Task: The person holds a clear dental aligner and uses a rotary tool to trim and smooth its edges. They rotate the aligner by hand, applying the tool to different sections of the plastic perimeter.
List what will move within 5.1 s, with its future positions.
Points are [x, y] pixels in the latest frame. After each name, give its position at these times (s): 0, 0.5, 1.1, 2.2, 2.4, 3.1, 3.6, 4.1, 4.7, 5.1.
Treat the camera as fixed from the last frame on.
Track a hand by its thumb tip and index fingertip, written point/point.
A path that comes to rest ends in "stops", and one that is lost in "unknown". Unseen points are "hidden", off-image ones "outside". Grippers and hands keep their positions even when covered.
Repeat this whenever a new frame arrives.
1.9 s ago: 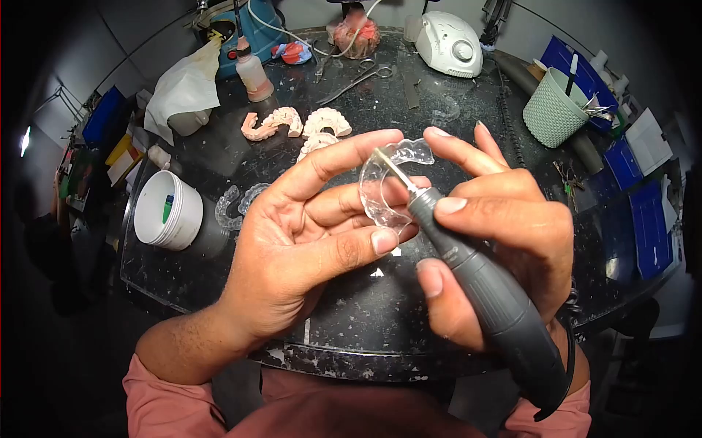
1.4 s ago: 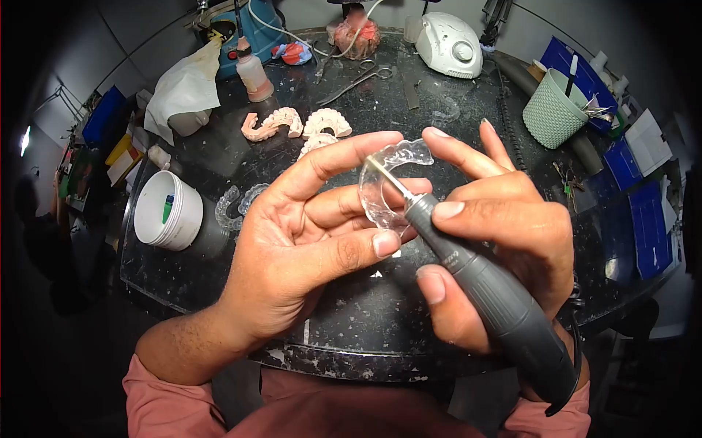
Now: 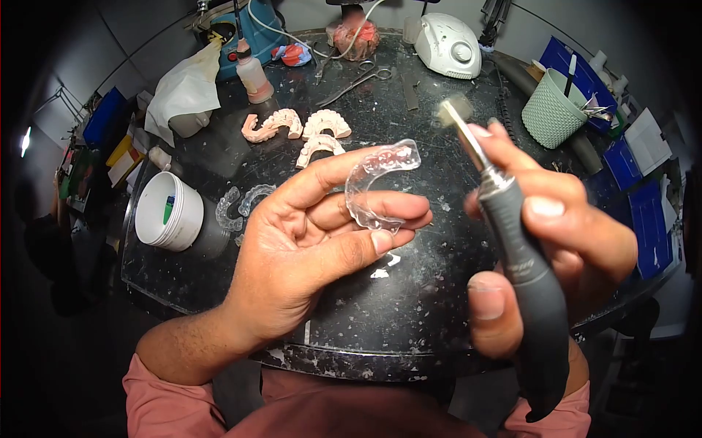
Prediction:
clear dental aligner: [362, 178] [398, 204] [398, 210] [379, 187] [378, 187] [385, 189] [387, 188] [384, 193] stops
dark gray rotary tool: [529, 279] [524, 232] [547, 234] [490, 288] [490, 289] [503, 282] [501, 291] [484, 311] [483, 318] [476, 318]
left hand: [382, 242]/[380, 152] [386, 229]/[404, 201] [383, 217]/[409, 175] [357, 208]/[381, 157] [358, 204]/[382, 158] [365, 211]/[378, 156] [362, 202]/[380, 152] [366, 210]/[389, 172] [368, 225]/[378, 181] [362, 230]/[371, 187]
right hand: [468, 287]/[554, 189] [444, 212]/[472, 124] [524, 208]/[524, 109] [425, 285]/[463, 221] [421, 290]/[460, 219] [437, 274]/[474, 207] [433, 285]/[480, 216] [417, 297]/[442, 249] [405, 309]/[459, 244] [404, 304]/[451, 247]

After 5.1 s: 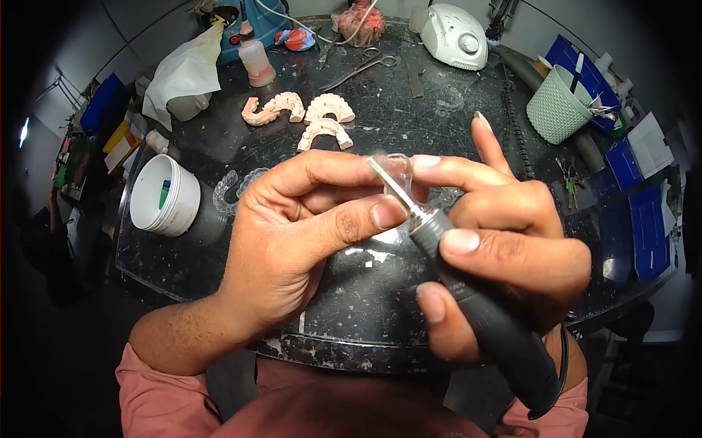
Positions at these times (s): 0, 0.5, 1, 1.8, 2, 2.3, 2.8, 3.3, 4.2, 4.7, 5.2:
clear dental aligner: [396, 177] [393, 174] [400, 167] [405, 155] [407, 154] [407, 154] [394, 151] [397, 149] [379, 156] stops
dark gray rotary tool: [490, 307] [497, 311] [496, 314] [496, 316] [496, 317] [497, 309] [476, 320] [487, 308] [458, 320] [451, 329] [457, 323]
left hand: [371, 213]/[381, 168] [366, 210]/[373, 174] [362, 211]/[373, 171] [361, 211]/[369, 173] [360, 211]/[367, 169] [369, 213]/[361, 162] [371, 219]/[353, 176] [363, 209]/[349, 169] [363, 205]/[340, 183] [357, 200]/[338, 179] [368, 205]/[340, 184]
right hand: [414, 291]/[469, 230] [412, 304]/[475, 234] [413, 312]/[480, 235] [410, 320]/[480, 245] [413, 321]/[483, 247] [415, 309]/[480, 235] [394, 318]/[445, 255] [413, 283]/[461, 219] [383, 302]/[438, 240] [379, 305]/[429, 247] [377, 299]/[433, 242]

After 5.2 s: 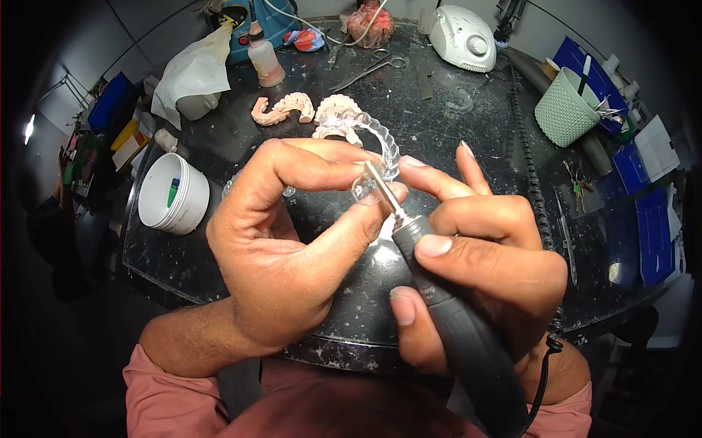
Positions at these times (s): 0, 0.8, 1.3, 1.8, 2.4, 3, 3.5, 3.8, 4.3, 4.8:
clear dental aligner: [388, 155] [414, 155] [421, 175] [398, 156] [403, 143] [408, 151] [410, 152] [415, 147] [416, 146] [415, 141]
dark gray rotary tool: [463, 325] [551, 269] [548, 217] [525, 274] [523, 284] [523, 286] [516, 290] [501, 301] [502, 305] [493, 316]
left hand: [377, 206]/[350, 185] [391, 223]/[362, 179] [372, 185]/[396, 154] [354, 175]/[376, 138] [358, 182]/[371, 141] [368, 190]/[368, 149] [372, 189]/[372, 149] [372, 194]/[371, 149] [378, 197]/[373, 151] [380, 203]/[371, 158]
right hand: [385, 300]/[442, 244] [462, 292]/[530, 160] [488, 185]/[489, 123] [456, 284]/[498, 192] [454, 298]/[497, 208] [442, 288]/[491, 208] [445, 290]/[498, 202] [427, 293]/[475, 215] [423, 287]/[478, 210] [411, 303]/[468, 230]

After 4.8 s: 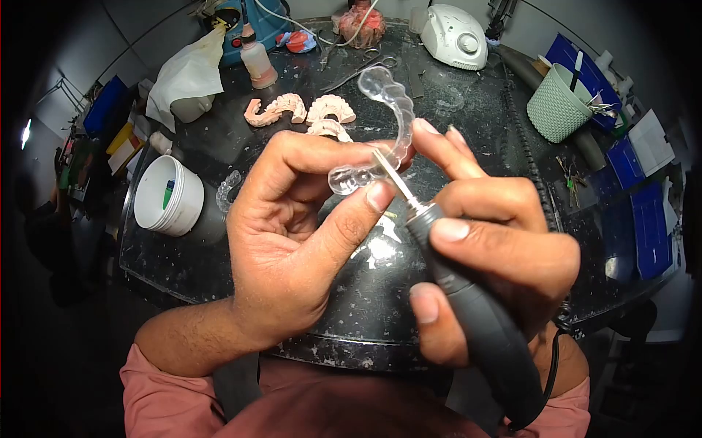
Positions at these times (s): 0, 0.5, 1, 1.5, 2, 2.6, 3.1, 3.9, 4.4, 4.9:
clear dental aligner: [400, 140] [395, 138] [385, 145] [389, 140] [397, 139] [398, 137] [395, 135] [393, 135] [433, 164] [414, 179]
dark gray rotary tool: [480, 309] [467, 315] [471, 310] [480, 305] [484, 299] [481, 296] [489, 293] [473, 296] [545, 229] [526, 224]
left hand: [368, 201]/[359, 158] [369, 196]/[360, 152] [356, 192]/[351, 156] [356, 192]/[355, 154] [362, 190]/[362, 151] [362, 190]/[364, 150] [365, 192]/[369, 153] [366, 195]/[365, 151] [397, 223]/[398, 181] [392, 216]/[402, 182]
right hand: [400, 298]/[452, 225] [396, 307]/[451, 235] [399, 305]/[448, 230] [405, 299]/[455, 221] [416, 298]/[462, 218] [409, 297]/[457, 214] [416, 293]/[457, 209] [399, 303]/[442, 222] [473, 189]/[507, 120] [443, 207]/[474, 133]

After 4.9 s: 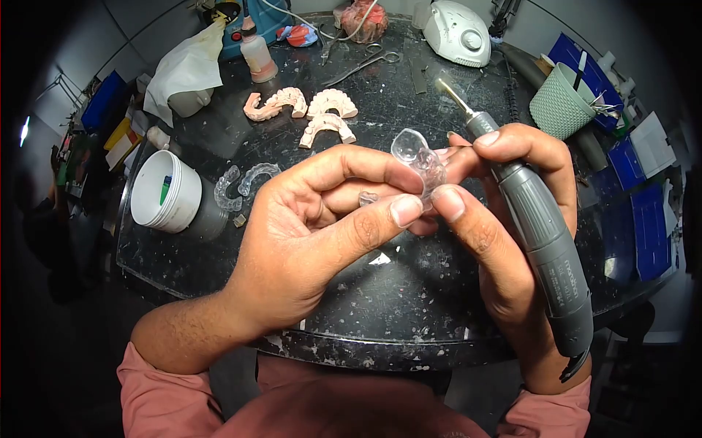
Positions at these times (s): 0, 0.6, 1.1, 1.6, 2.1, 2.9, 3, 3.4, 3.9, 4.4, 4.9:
clear dental aligner: [423, 175] [409, 190] [410, 173] [414, 172] [414, 178] [397, 169] [398, 169] [395, 169] [390, 167] stops
dark gray rotary tool: [537, 224] [519, 248] [514, 246] [518, 251] [525, 248] [503, 298] [507, 290] [506, 290] [503, 300] [509, 295] [501, 299]
left hand: [400, 214]/[410, 179] [382, 191]/[391, 191] [393, 197]/[407, 147] [396, 204]/[411, 133] [396, 196]/[408, 150] [383, 198]/[395, 149] [383, 193]/[392, 144] [380, 193]/[391, 148] [383, 196]/[386, 145] [376, 196]/[378, 144] [377, 201]/[372, 147]
right hand: [453, 205]/[486, 130] [422, 234]/[466, 173] [420, 220]/[464, 159] [440, 212]/[477, 161] [431, 228]/[480, 158] [427, 300]/[484, 215] [422, 285]/[481, 200] [428, 290]/[489, 207] [427, 295]/[483, 215] [425, 291]/[486, 207] [423, 291]/[485, 214]

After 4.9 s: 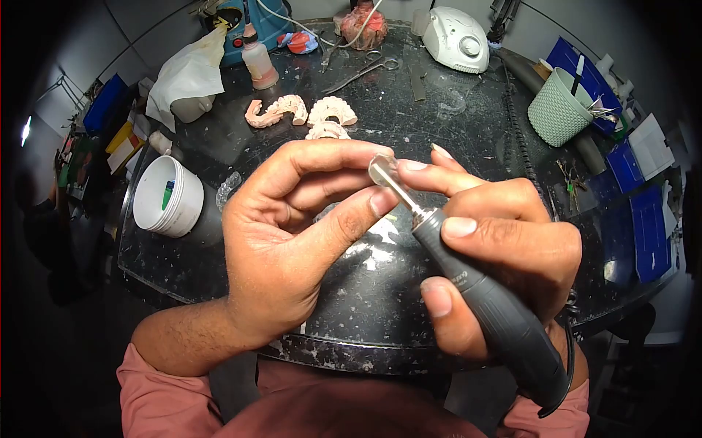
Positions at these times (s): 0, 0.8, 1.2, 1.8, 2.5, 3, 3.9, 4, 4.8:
clear dental aligner: [383, 175] [384, 196] [403, 190] [399, 176] [391, 176] [390, 187] [396, 182] [394, 178] [394, 192]
dark gray rotary tool: [494, 302] [489, 304] [518, 294] [482, 284] [502, 302] [483, 306] [475, 319] [480, 317] [512, 209]
left hand: [374, 208]/[370, 155] [372, 207]/[360, 154] [366, 199]/[356, 166] [363, 193]/[350, 170] [360, 194]/[338, 156] [359, 198]/[341, 155] [360, 201]/[343, 164] [359, 200]/[342, 165] [369, 204]/[345, 152]
right hand: [418, 295]/[477, 221] [412, 296]/[463, 221] [449, 310]/[508, 215] [412, 265]/[446, 205] [416, 308]/[474, 220] [406, 307]/[459, 225] [382, 313]/[438, 240] [387, 314]/[434, 242] [429, 225]/[429, 161]

